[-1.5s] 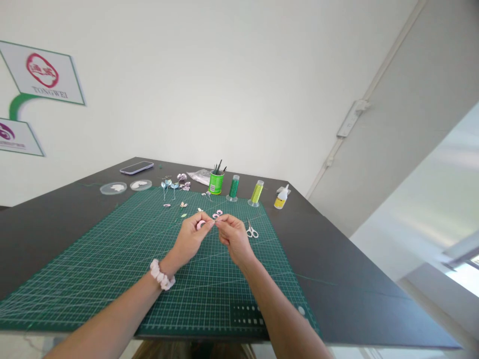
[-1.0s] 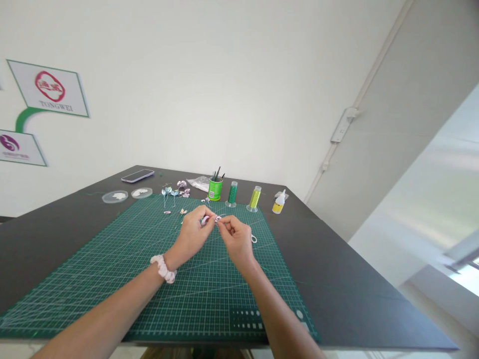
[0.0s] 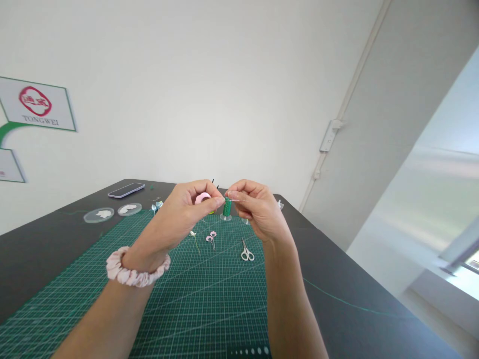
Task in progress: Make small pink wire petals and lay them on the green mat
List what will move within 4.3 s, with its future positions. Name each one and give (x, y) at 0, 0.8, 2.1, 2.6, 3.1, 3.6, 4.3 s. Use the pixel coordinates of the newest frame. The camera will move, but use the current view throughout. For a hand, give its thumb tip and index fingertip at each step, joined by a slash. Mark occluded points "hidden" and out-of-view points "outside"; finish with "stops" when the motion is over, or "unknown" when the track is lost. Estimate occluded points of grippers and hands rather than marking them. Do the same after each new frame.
pink petal piece on a thread-wrapped wire stem: (206, 198) (199, 198) (193, 191) (195, 192) (196, 190) (201, 188) (200, 188)
left hand: (223, 198)/(218, 210) (216, 196)/(216, 205) (211, 187)/(209, 197) (216, 186)/(215, 194) (216, 186)/(211, 201) (213, 187)/(209, 199) (216, 186)/(218, 195)
right hand: (228, 191)/(229, 197) (225, 196)/(226, 203) (213, 190)/(217, 194) (216, 185)/(219, 188) (217, 186)/(219, 192) (219, 185)/(221, 190) (214, 187)/(218, 191)

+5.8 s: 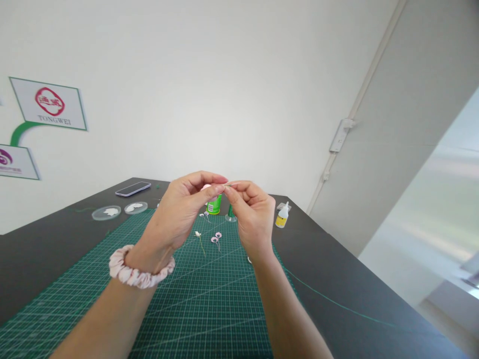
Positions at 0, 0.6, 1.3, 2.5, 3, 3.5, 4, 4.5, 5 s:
pink petal piece on a thread-wrapped wire stem: (210, 186) (202, 183) (200, 185) (214, 205) (195, 183) (205, 194) (212, 201) (198, 187) (197, 186)
left hand: (226, 187)/(227, 183) (213, 179)/(222, 177) (213, 180)/(220, 181) (229, 201)/(235, 213) (211, 178)/(219, 182) (219, 189)/(225, 197) (226, 198)/(231, 208) (214, 182)/(221, 186) (211, 180)/(216, 185)
right hand: (225, 186)/(226, 193) (218, 189)/(216, 198) (220, 188)/(213, 194) (241, 184)/(239, 190) (213, 200)/(215, 208) (237, 190)/(232, 200) (240, 186)/(238, 195) (226, 192)/(228, 202) (223, 200)/(223, 214)

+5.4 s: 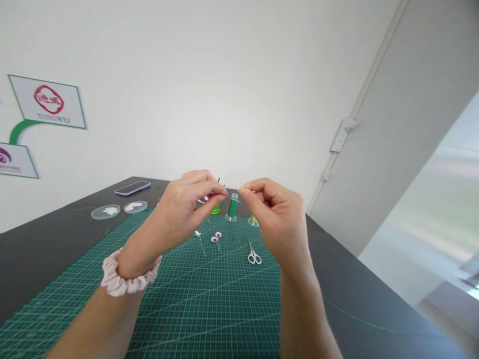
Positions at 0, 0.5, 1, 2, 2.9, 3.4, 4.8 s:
pink petal piece on a thread-wrapped wire stem: (206, 198) (209, 201) (199, 188) (205, 198) (197, 187) (200, 192) (199, 192)
left hand: (220, 193)/(225, 203) (224, 197)/(230, 208) (216, 183)/(223, 189) (220, 193)/(224, 205) (213, 181)/(219, 186) (214, 185)/(217, 192) (219, 190)/(224, 197)
right hand: (242, 192)/(239, 204) (241, 189)/(240, 198) (229, 195)/(228, 206) (240, 190)/(238, 202) (222, 197)/(224, 207) (226, 196)/(224, 209) (232, 202)/(233, 209)

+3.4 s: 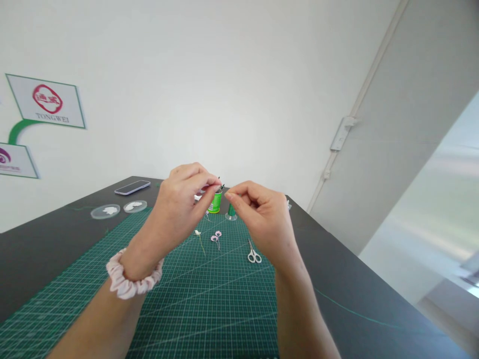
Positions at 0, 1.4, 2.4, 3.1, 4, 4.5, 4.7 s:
pink petal piece on a thread-wrapped wire stem: (202, 191) (202, 191) (212, 202) (205, 196) (202, 190) (204, 194) (205, 194)
left hand: (216, 184)/(219, 191) (222, 188)/(227, 195) (227, 198)/(230, 209) (225, 195)/(230, 204) (216, 182)/(221, 187) (217, 187)/(220, 195) (217, 187)/(222, 195)
right hand: (229, 195)/(227, 208) (235, 201)/(237, 208) (247, 190)/(246, 200) (230, 202)/(229, 212) (224, 204)/(221, 214) (221, 203)/(216, 213) (222, 203)/(216, 213)

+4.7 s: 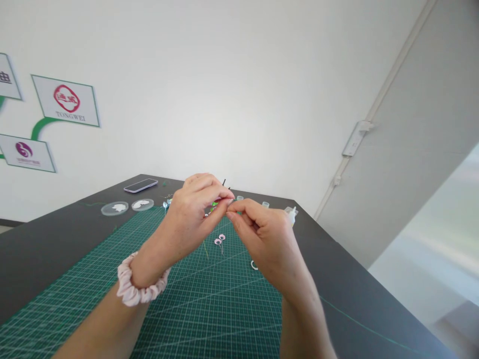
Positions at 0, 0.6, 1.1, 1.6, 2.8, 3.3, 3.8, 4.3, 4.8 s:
pink petal piece on a thread-wrapped wire stem: (215, 203) (224, 204) (231, 210) (231, 209) (227, 196) (222, 199) (218, 190) (214, 192) (222, 198)
left hand: (227, 197)/(231, 204) (237, 201)/(237, 209) (246, 206)/(250, 216) (245, 207)/(250, 217) (244, 193)/(244, 201) (239, 201)/(234, 209) (237, 186)/(230, 197) (230, 183)/(230, 190) (235, 195)/(234, 205)
right hand: (232, 213)/(225, 223) (247, 213)/(244, 227) (254, 198)/(253, 208) (251, 198)/(252, 208) (244, 189)/(242, 198) (258, 196)/(259, 204) (240, 194)/(231, 204) (232, 197)/(228, 215) (241, 200)/(235, 216)

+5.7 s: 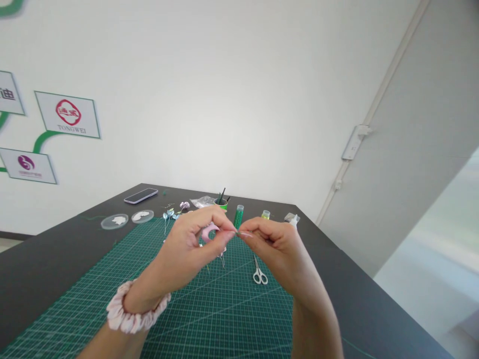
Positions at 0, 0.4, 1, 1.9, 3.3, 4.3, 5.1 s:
pink petal piece on a thread-wrapped wire stem: (210, 232) (208, 220) (217, 233) (206, 217) (207, 218) (217, 233) (213, 225)
left hand: (230, 228)/(231, 239) (221, 212)/(224, 222) (235, 227)/(234, 240) (218, 211)/(223, 217) (220, 213)/(223, 221) (233, 231)/(234, 243) (227, 220)/(229, 232)
right hand: (239, 232)/(238, 248) (231, 233)/(226, 250) (247, 227)/(241, 241) (231, 226)/(227, 239) (229, 230)/(226, 243) (242, 222)/(240, 234) (234, 231)/(229, 248)

